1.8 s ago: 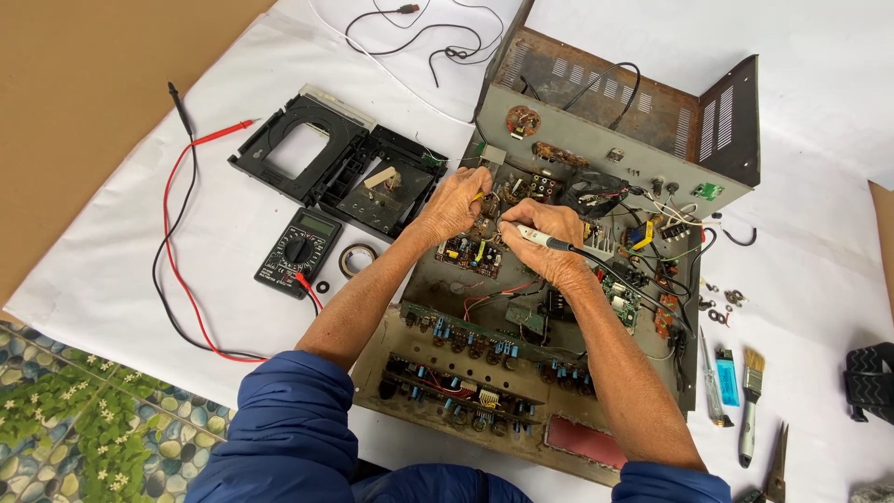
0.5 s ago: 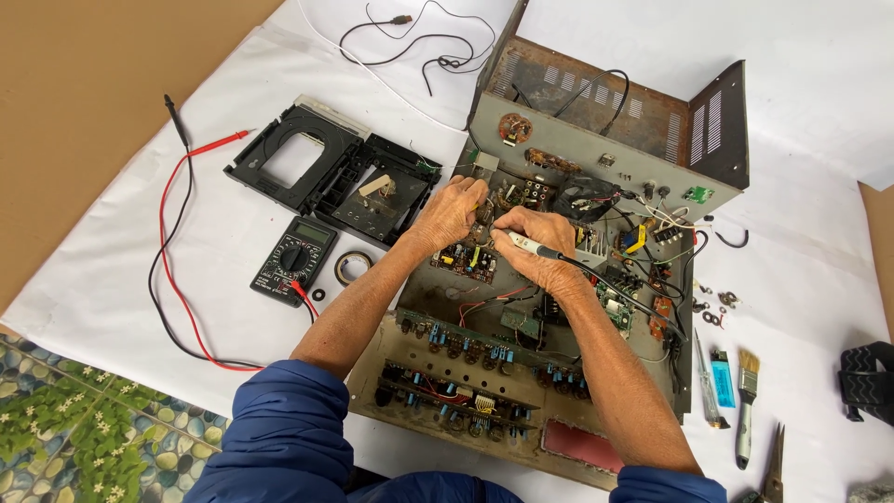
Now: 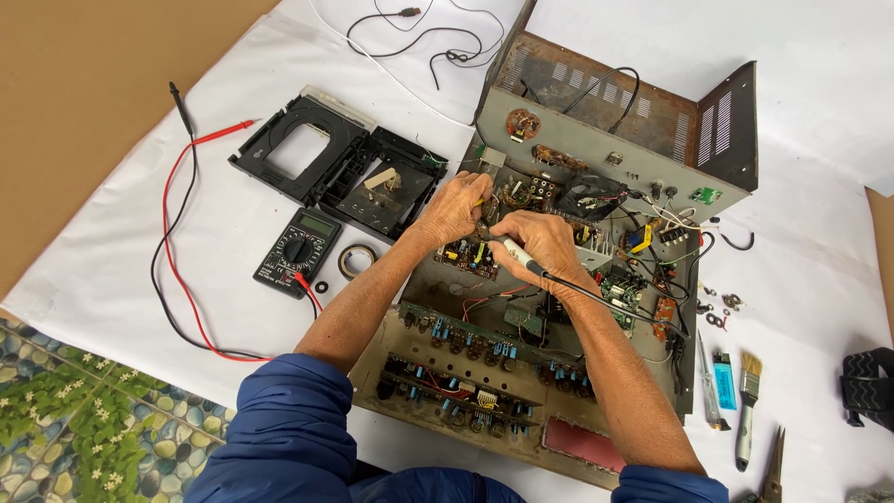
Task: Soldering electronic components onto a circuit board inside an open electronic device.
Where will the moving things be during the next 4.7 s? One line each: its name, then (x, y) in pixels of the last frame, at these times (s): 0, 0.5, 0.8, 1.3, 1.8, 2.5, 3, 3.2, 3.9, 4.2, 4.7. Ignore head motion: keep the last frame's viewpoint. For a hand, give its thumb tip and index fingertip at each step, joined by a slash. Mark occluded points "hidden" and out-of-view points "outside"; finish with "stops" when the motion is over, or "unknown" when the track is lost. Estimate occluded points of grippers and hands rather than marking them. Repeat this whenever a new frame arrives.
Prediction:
white-handled soldering iron: (515, 251) (509, 258) (511, 255) (522, 247) (536, 239) stops
right hand: (491, 241)/(493, 234) (488, 247)/(490, 241) (488, 246)/(491, 240) (492, 238)/(492, 230) (506, 227)/(505, 221) (500, 224)/(505, 220) stops

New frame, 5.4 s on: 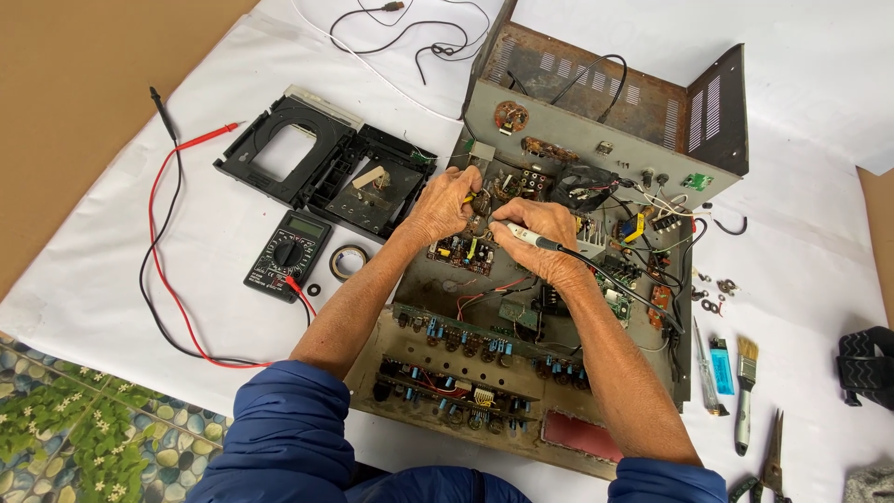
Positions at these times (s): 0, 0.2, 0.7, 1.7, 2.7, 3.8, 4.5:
white-handled soldering iron: (522, 233) (520, 235) (519, 240) (527, 256) (519, 262) (525, 258) (542, 249)
right hand: (492, 222)/(495, 216) (488, 222)/(491, 215) (490, 234)/(489, 221) (500, 243)/(499, 218) (494, 250)/(493, 231) (496, 247)/(498, 228) (509, 228)/(516, 214)

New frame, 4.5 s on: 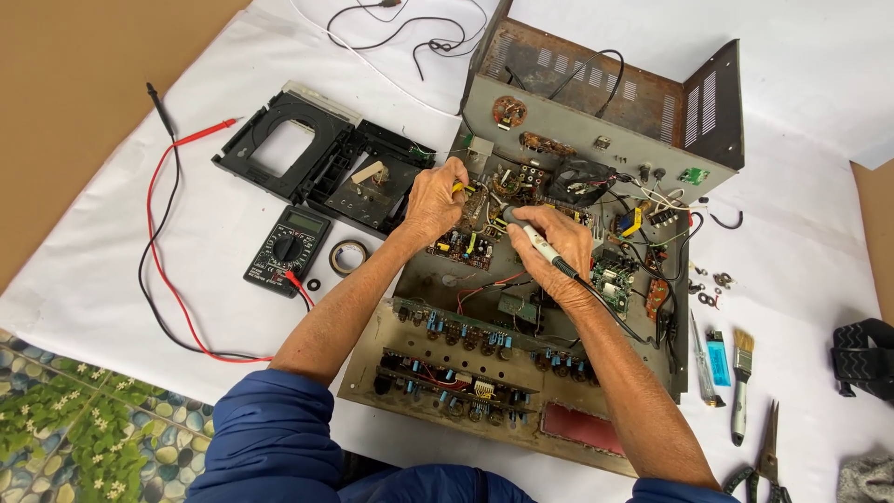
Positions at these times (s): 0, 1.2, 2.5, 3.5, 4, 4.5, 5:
white-handled soldering iron: (539, 243) (512, 266) stops
right hand: (507, 223)/(513, 209) (491, 251)/(491, 238) (490, 252)/(488, 236) (488, 244)/(493, 231) (490, 249)/(484, 232) stops

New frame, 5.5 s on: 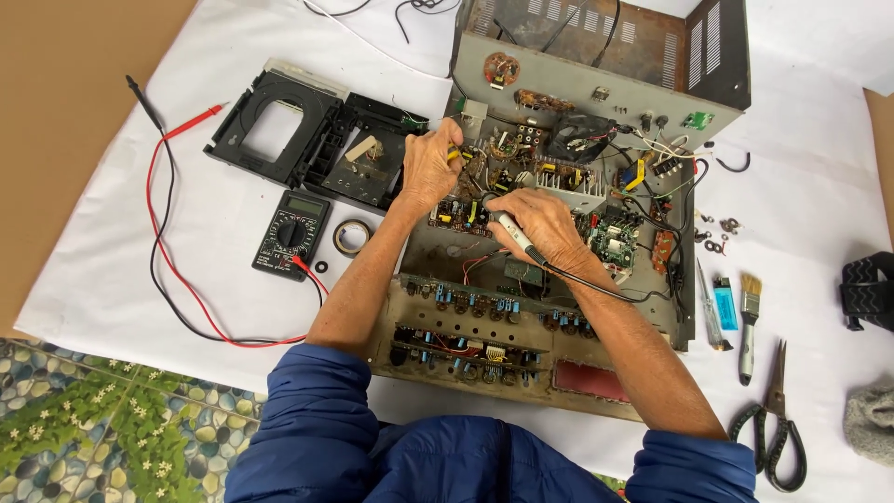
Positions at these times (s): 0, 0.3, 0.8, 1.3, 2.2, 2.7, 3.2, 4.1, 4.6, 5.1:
white-handled soldering iron: (514, 232) (512, 231) (515, 228) (519, 218) (526, 210) (527, 212) (515, 224) stops
right hand: (492, 221)/(488, 205) (491, 221)/(487, 204) (493, 219)/(489, 202) (488, 203)/(495, 185) (492, 205)/(492, 191) (491, 211)/(494, 195) (485, 218)/(488, 200) (482, 211)/(485, 191) (488, 210)/(491, 192) (485, 213)/(484, 197)

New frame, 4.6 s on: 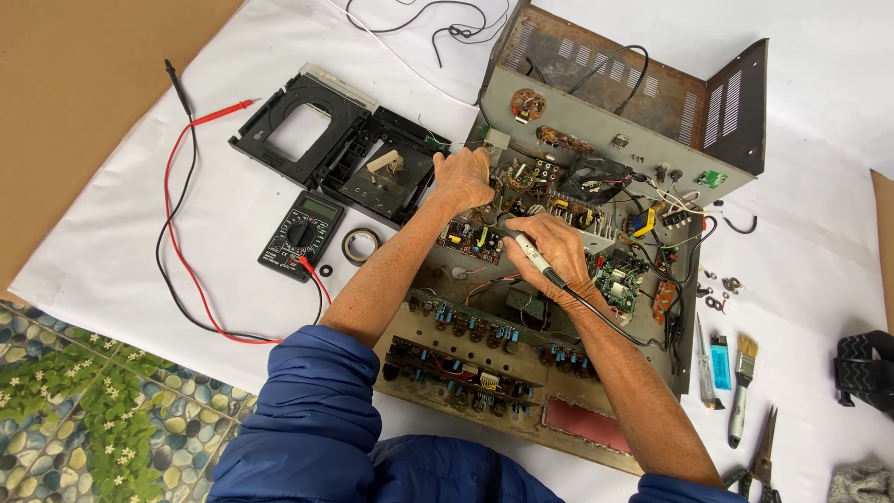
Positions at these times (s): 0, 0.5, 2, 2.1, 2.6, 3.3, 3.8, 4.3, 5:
right hand: (502, 238)/(506, 221) (498, 242)/(499, 226) (495, 241)/(499, 231) (495, 243)/(498, 229) (499, 241)/(499, 227) (496, 245)/(498, 228) (498, 243)/(496, 229) (517, 223)/(515, 199) (496, 232)/(512, 213)

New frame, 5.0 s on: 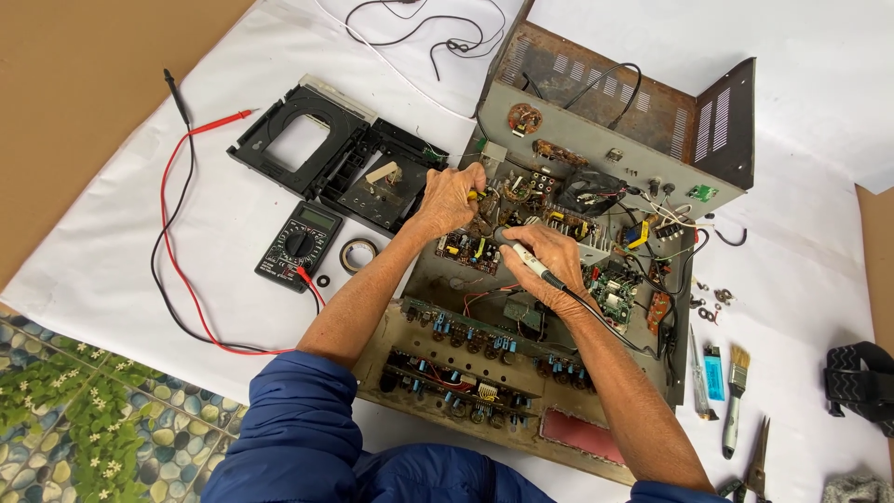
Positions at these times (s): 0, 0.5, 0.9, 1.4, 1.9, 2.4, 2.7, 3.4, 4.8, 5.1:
left hand: (475, 204)/(477, 191) (474, 205)/(480, 196) (474, 205)/(477, 199) (474, 202)/(476, 192) (473, 207)/(481, 191) (475, 204)/(492, 170) (476, 205)/(485, 181) (476, 199)/(478, 188) (479, 202)/(478, 194) (472, 204)/(475, 196)
right hand: (492, 241)/(508, 223) (491, 245)/(505, 225) (491, 248)/(504, 227) (491, 246)/(503, 225) (491, 245)/(501, 223) (496, 248)/(500, 232) (495, 255)/(495, 240) stops

